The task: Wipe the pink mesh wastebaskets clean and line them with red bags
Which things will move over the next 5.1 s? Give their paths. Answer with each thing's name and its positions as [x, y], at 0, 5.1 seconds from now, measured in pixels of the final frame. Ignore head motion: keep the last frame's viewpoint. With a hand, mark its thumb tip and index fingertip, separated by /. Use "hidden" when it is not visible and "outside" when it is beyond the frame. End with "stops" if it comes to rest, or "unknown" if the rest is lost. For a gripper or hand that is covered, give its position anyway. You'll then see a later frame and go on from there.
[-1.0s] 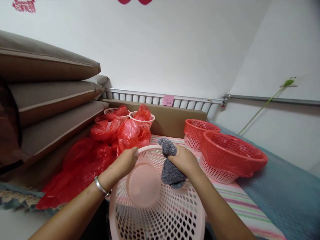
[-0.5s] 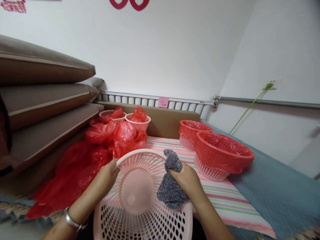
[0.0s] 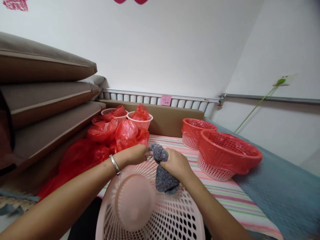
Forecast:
pink mesh wastebasket: [147, 203] [169, 159]
right hand: [164, 161]/[164, 156] [162, 202]/[159, 198]

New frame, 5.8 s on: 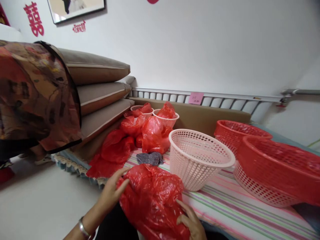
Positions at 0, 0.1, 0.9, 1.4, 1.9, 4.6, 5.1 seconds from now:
red plastic bag: [153, 201] [154, 203] [148, 185] [154, 184] [162, 182] [195, 154] [196, 163]
left hand: [129, 180]/[130, 169] [138, 189]/[141, 178] [143, 203]/[154, 199] unknown
right hand: [176, 218]/[177, 225] [174, 218]/[174, 225] [155, 182]/[152, 183] unknown

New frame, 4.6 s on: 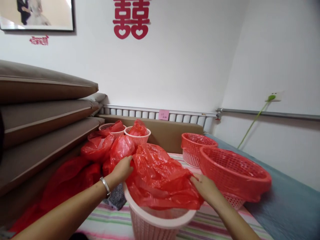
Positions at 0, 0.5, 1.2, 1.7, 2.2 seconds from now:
red plastic bag: [161, 179] [160, 192] [166, 202] [165, 199] [160, 186]
left hand: [134, 164]/[136, 162] [139, 167]/[141, 165] [143, 185]/[143, 184] [144, 165]/[146, 161] [126, 160]/[130, 155]
right hand: [189, 174]/[186, 181] [188, 182]/[180, 178] [193, 170]/[187, 168] [192, 166]/[187, 169] unknown

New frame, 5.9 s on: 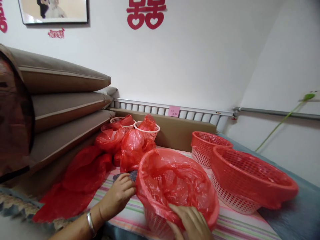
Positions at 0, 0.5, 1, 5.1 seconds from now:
red plastic bag: hidden [174, 185] [173, 189] [174, 191]
left hand: [133, 189]/[137, 194] [164, 221]/[171, 201] [170, 239]/[181, 222] [130, 180]/[137, 187]

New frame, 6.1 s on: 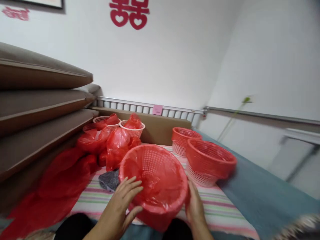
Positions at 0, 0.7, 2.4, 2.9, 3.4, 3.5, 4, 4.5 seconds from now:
pink mesh wastebasket: [154, 185] [153, 182] hidden [157, 200] [156, 197] [156, 196] [160, 195] [158, 199]
red plastic bag: [154, 183] [154, 178] hidden [154, 203] [153, 199] [154, 198] [160, 196] [157, 202]
left hand: [137, 207]/[142, 189] [159, 213]/[166, 194] unknown

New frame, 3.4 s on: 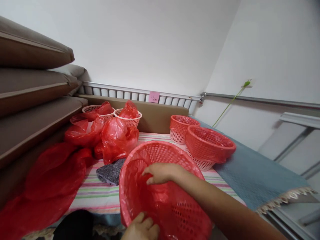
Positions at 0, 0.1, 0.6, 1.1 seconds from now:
pink mesh wastebasket: [164, 193] [164, 192] [165, 186] [163, 192]
red plastic bag: [161, 196] [162, 195] [165, 188] [162, 194]
left hand: [169, 239]/[156, 239] [169, 238]/[156, 239] [150, 208]/[156, 183] [137, 154]/[136, 156]
right hand: [149, 180]/[142, 173] [152, 173]/[145, 166] [175, 153]/[172, 148] [178, 155]/[174, 152]

